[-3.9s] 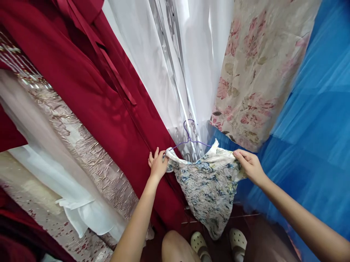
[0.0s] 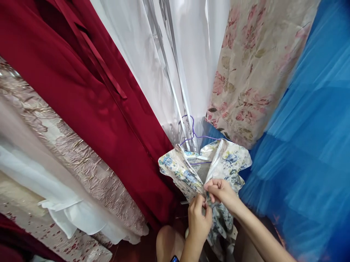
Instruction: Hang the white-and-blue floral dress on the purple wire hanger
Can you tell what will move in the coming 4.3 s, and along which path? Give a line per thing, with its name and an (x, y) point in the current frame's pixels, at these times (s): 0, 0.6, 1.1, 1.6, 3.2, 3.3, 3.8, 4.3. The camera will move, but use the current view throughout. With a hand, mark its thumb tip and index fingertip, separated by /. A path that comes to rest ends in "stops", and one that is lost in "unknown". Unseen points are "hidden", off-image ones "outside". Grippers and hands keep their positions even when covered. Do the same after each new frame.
white-and-blue floral dress: (205, 178) (199, 185) (203, 180) (211, 177) (219, 208) (218, 208) (195, 187) (208, 186)
purple wire hanger: (195, 140) (195, 140) (195, 140) (195, 140) (195, 140) (195, 140) (195, 140) (212, 136)
left hand: (204, 204)/(208, 207) (208, 199)/(212, 197) (186, 148)/(188, 149) (168, 168)/(167, 173) (175, 209)/(179, 214) (169, 199)/(175, 205) (159, 154)/(161, 155) (184, 153)/(186, 148)
right hand: (203, 184)/(208, 194) (197, 151)/(200, 157) (199, 160)/(204, 165) (204, 180)/(210, 186) (248, 189)/(237, 180) (243, 182)/(237, 180) (214, 166)/(209, 150) (225, 166)/(219, 154)

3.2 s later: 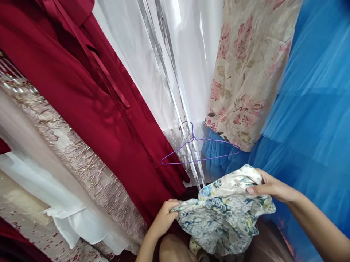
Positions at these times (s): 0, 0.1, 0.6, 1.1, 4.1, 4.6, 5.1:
white-and-blue floral dress: (221, 211) (220, 211) (197, 190) (210, 189) hidden (189, 201) (193, 192)
purple wire hanger: (196, 148) (196, 148) (196, 148) (209, 140) hidden (186, 151) (186, 150)
left hand: (178, 214)/(182, 219) (172, 204)/(178, 209) (161, 159)/(163, 160) (185, 157)/(187, 152) unknown
right hand: (248, 190)/(237, 182) (243, 184)/(237, 182) (214, 169)/(210, 153) (225, 169)/(219, 157) (233, 222)/(221, 221) (201, 210)/(207, 216) (210, 220)/(219, 228)

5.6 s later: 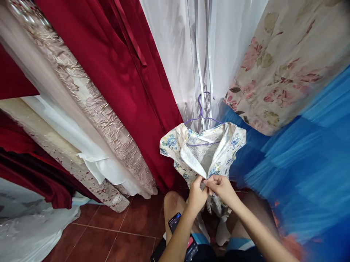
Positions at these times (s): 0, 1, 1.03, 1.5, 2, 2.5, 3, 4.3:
white-and-blue floral dress: (203, 159) (207, 163) (209, 165) (205, 157) (214, 156) (225, 183) (249, 192) (209, 154)
left hand: (207, 184)/(209, 186) (202, 157)/(205, 150) (200, 152)/(203, 143) (184, 120)/(187, 122) (170, 147)/(172, 147) (223, 157)/(226, 161) (239, 197)/(239, 190) (168, 129)/(170, 130)
right hand: (204, 181)/(209, 188) (207, 130)/(209, 138) (208, 131)/(209, 138) (205, 143)/(209, 149) (208, 159)/(212, 166) (221, 182)/(219, 169) (244, 166)/(244, 174) (223, 127)/(220, 131)

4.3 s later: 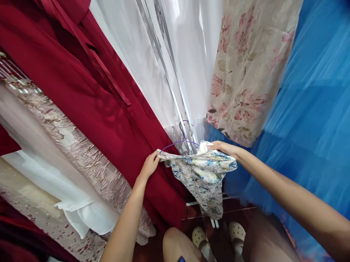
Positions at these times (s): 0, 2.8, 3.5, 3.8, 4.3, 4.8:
white-and-blue floral dress: (201, 177) (202, 188) (207, 180) (203, 177) (203, 183) (205, 182)
purple wire hanger: (186, 144) (195, 142) stops
right hand: (207, 149)/(206, 152) (210, 202)/(215, 208) (210, 204)/(210, 216) (210, 179)/(208, 188) (199, 152)/(197, 158) (203, 160)/(203, 170)

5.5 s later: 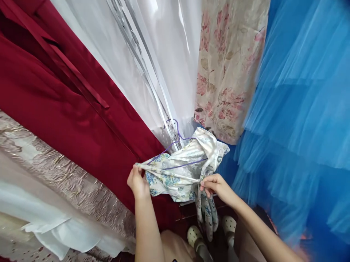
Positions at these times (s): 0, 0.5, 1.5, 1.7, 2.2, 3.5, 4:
white-and-blue floral dress: (189, 173) (213, 180) (226, 203) (213, 200) (190, 189) (203, 191) (205, 185)
purple wire hanger: (181, 143) (181, 143) (181, 143) (181, 143) (181, 143) (180, 144) (194, 140)
left hand: (138, 163)/(142, 168) (195, 184)/(198, 187) (199, 206)/(195, 209) (166, 197)/(171, 195) (152, 161)/(157, 159) (151, 168)/(149, 168) (159, 152)/(161, 152)
right hand: (200, 183)/(201, 192) (213, 196)/(208, 181) unknown

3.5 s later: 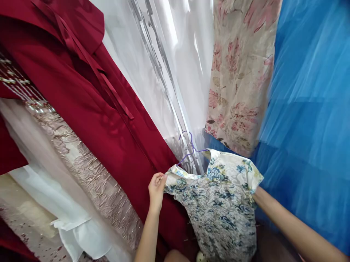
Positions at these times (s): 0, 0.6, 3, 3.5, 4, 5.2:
white-and-blue floral dress: (219, 204) (222, 196) (192, 202) (197, 194) (198, 200) (199, 184)
purple wire hanger: (195, 154) (212, 149) (182, 158) stops
left hand: (167, 175)/(164, 175) (176, 160)/(177, 160) (183, 229)/(192, 223) (207, 225)/(207, 224) (221, 233)/(223, 241) unknown

